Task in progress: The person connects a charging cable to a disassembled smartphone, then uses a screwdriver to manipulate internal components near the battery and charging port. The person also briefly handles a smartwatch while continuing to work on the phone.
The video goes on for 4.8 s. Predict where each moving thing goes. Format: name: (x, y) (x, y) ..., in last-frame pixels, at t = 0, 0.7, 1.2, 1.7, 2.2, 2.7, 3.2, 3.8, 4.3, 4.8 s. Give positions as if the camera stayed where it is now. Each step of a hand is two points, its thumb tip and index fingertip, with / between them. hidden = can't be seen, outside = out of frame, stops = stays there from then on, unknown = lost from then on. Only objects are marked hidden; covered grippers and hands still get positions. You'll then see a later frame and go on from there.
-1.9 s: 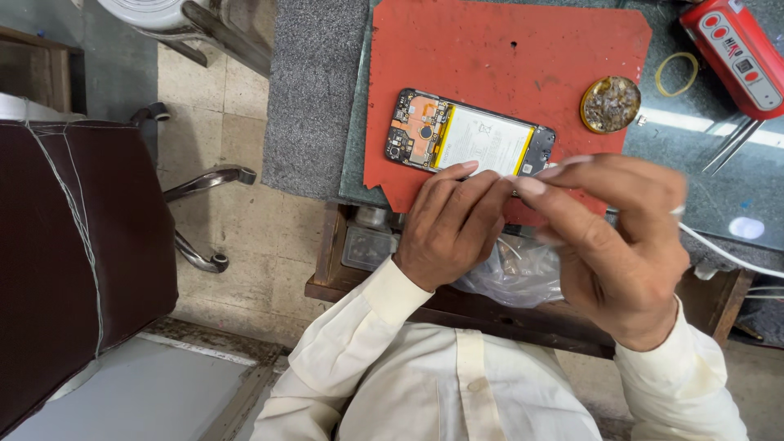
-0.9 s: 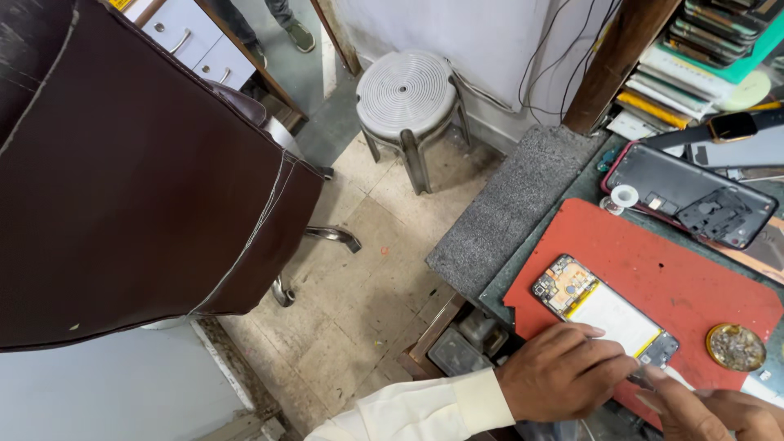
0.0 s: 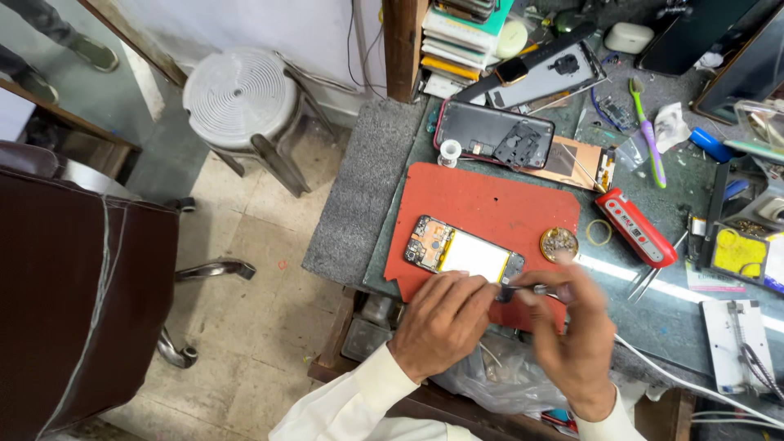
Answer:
opened smartphone with exposed battery: (463, 254) (482, 263) (482, 263) (482, 263) (482, 263) (482, 263) (473, 263) (498, 268) stops
precision screwdriver with pink cap: (537, 290) (622, 270) (633, 278) (588, 319) (543, 331) (549, 333) (530, 329) (502, 301) (499, 291) (500, 282)
black motherboard cover plate: (523, 143) (523, 143) (532, 143) (516, 218) (512, 275) (518, 279) (492, 275) (468, 256) stops
left hand: (482, 303)/(489, 280) (504, 169)/(515, 126) (531, 160)/(531, 140) (498, 231)/(500, 208) (485, 287)/(479, 280) (460, 281)/(450, 258) (414, 268)/(419, 228) (428, 269)/(439, 233) (429, 292)/(442, 264) (429, 291)/(443, 266)
right hand: (528, 289)/(557, 249) (602, 278)/(634, 248) (613, 285)/(638, 256) (559, 289)/(579, 273) (498, 308)/(527, 272) (506, 306)/(529, 268) (489, 303)/(508, 266) (468, 287)/(477, 248) (473, 287)/(469, 250) (485, 269)/(472, 243)

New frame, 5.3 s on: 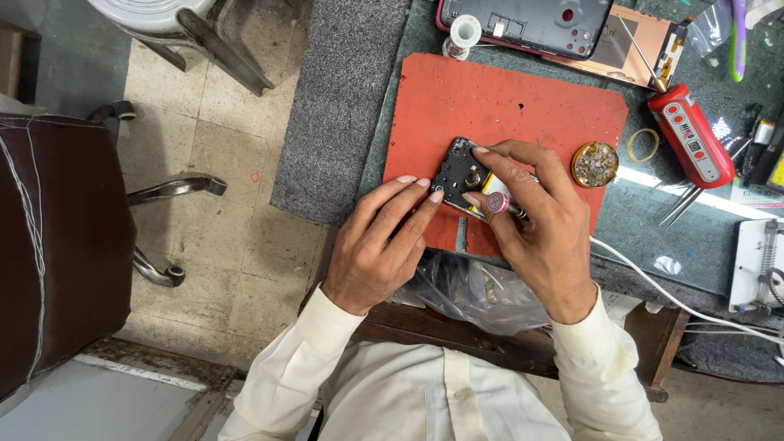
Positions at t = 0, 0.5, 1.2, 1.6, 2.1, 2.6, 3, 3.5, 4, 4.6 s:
precision screwdriver with pink cap: (506, 207) (499, 193) (492, 193) (503, 200) (500, 194) (496, 197) (503, 211) (594, 205) (655, 61) (556, 20)
left hand: (415, 221)/(435, 191) (421, 220)/(437, 191) (434, 227)/(440, 189) (452, 221)/(454, 178) (442, 198)/(461, 133) (439, 192)/(456, 146) (440, 190)/(461, 141) (454, 216)/(468, 140) (449, 197)/(443, 132) (451, 196)/(442, 136)
right hand: (482, 196)/(478, 151) (466, 198)/(479, 141) (462, 197)/(474, 143) (474, 206)/(493, 149) (471, 217)/(483, 142) (470, 216)/(482, 144) (483, 220)/(498, 161) (573, 180)/(557, 160) (610, 63)/(629, 37) (527, 32)/(544, 10)

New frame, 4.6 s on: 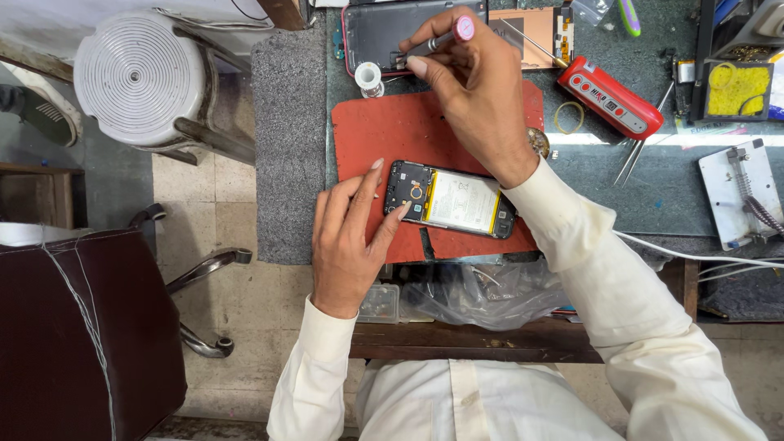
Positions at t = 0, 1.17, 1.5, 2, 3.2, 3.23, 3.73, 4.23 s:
precision screwdriver with pink cap: (435, 43) (486, 149) (486, 151) (467, 159) (448, 158) (448, 158) (429, 166) (421, 165)
left hand: (403, 209)/(376, 162) (415, 171)/(412, 159) (415, 170)/(412, 161) (416, 172)/(412, 157) (414, 173)/(412, 147) (414, 172)/(412, 146) (415, 171)/(410, 146) (409, 176)/(400, 150)
right hand: (417, 59)/(420, 39) (460, 162)/(482, 140) (457, 164)/(479, 142) (447, 170)/(467, 136) (444, 168)/(448, 120) (443, 168)/(447, 120) (439, 163)/(422, 128) (450, 168)/(408, 143)

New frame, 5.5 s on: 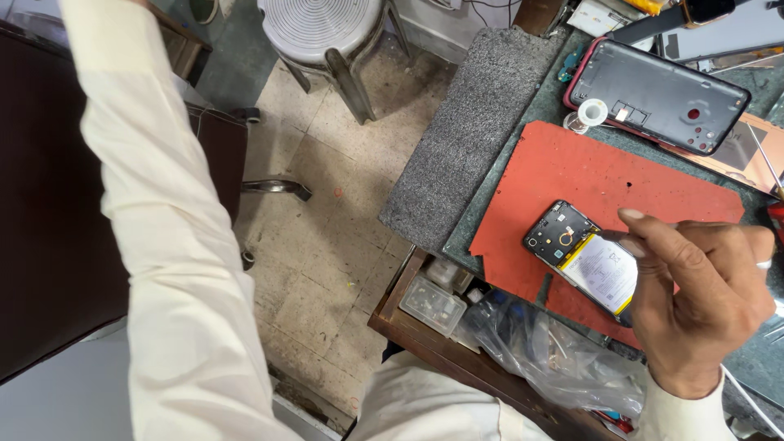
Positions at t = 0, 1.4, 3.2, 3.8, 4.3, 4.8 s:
precision screwdriver with pink cap: (619, 238) (728, 282) hidden hidden hidden outside
round black smartwatch: hidden outside (519, 43) (532, 27) (533, 54) (541, 65)
left hand: outside outside outside outside/(541, 5) (528, 1)/(558, 37) (520, 1)/(552, 47)
right hand: (629, 238)/(638, 222) (693, 279)/outside unknown

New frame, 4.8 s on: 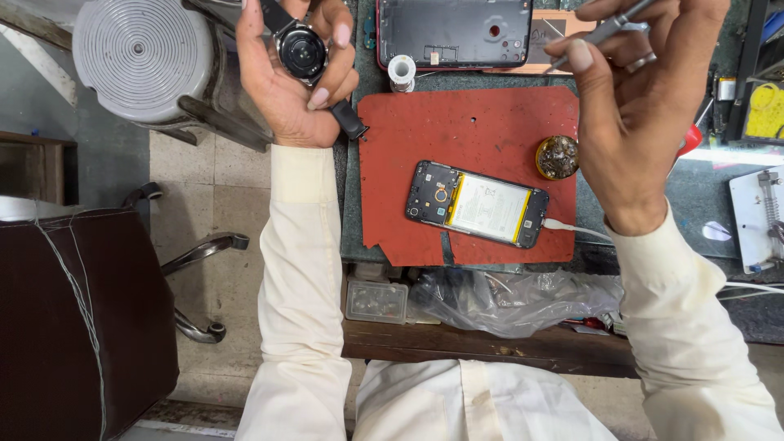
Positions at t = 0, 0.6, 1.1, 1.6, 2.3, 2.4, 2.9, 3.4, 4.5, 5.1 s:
precision screwdriver with pink cap: (603, 32) (545, 24) (519, 25) (512, 27) (510, 29) (510, 29) (506, 29) (471, 33) (456, 32) (558, 87)
round black smartwatch: (301, 51) (306, 47) (294, 56) (296, 57) (300, 74) (299, 74) (301, 64) stops
left hand: (237, 2)/(298, 31) (244, 5)/(316, 29) (248, 9)/(295, 23) (251, 8)/(298, 30) (257, 13)/(330, 8) (259, 13)/(330, 6) (253, 13)/(305, 33) (247, 3)/(305, 34) (246, 4)/(309, 36) (253, 23)/(321, 57)
right hand: (587, 66)/outside (563, 27)/outside (554, 27)/(591, 8) (545, 26)/(576, 18) (545, 24)/(569, 21) (545, 27)/(569, 20) (534, 30)/(566, 20) (469, 41)/(488, 14) (463, 43)/(464, 21) (539, 101)/(594, 65)

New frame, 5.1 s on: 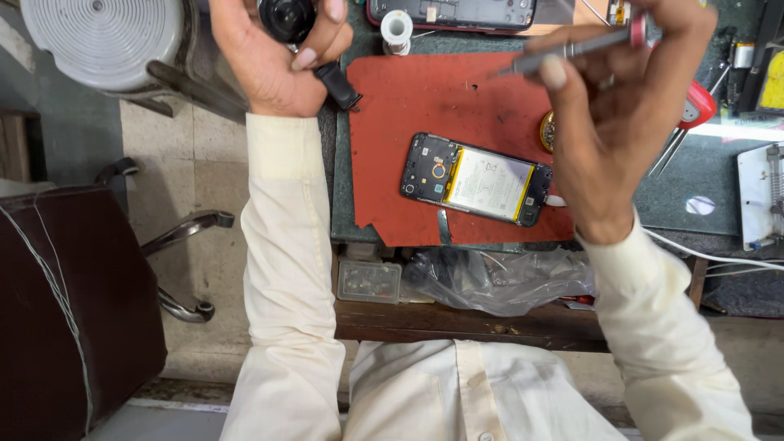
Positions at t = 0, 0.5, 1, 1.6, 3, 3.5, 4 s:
precision screwdriver with pink cap: (576, 49) (509, 188) (502, 190) (496, 195) hidden hidden hidden
round black smartwatch: (288, 15) hidden hidden (319, 57) (325, 65) stops
right hand: (553, 66)/(621, 23) (505, 191)/(549, 153) (497, 196)/(531, 165) (492, 199)/(524, 169) (442, 216)/(423, 205) (450, 212)/(416, 199) (524, 53)/(545, 28)

